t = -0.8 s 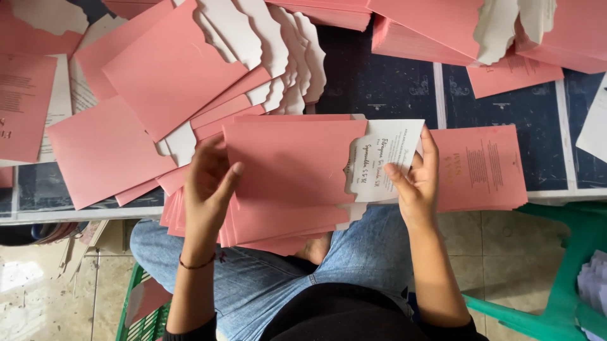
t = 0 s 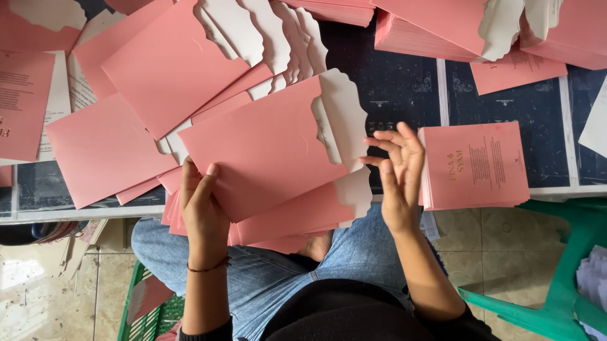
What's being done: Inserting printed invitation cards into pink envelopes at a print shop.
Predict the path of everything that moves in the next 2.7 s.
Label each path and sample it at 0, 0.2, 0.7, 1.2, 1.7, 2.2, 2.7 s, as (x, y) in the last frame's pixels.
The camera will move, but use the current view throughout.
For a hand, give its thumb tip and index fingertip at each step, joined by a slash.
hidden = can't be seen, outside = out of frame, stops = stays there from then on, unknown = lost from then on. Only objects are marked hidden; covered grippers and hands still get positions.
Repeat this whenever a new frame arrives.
pink envelope with white flap: (270, 147) (273, 148) (265, 159) (207, 157) (118, 155) stops
printed invitation card: (474, 164) (474, 164) (474, 164) (476, 163) (498, 160) (439, 125) (398, 153)
pink envelope with white flap: (299, 210) (299, 210) (299, 210) (299, 210) (303, 150) (296, 180) (256, 180)
left hand: (212, 173)/(204, 150) (210, 178)/(205, 153) (184, 175)/(181, 148) (160, 92)/(114, 66) (318, 126)/(278, 91) (329, 161)/(311, 124) (317, 150)/(291, 109)
right hand: (385, 161)/(402, 123) (390, 152)/(397, 123) (372, 158)/(364, 142) (423, 176)/(462, 160) (513, 189)/(526, 164) (470, 147)/(536, 107) (435, 165)/(480, 120)

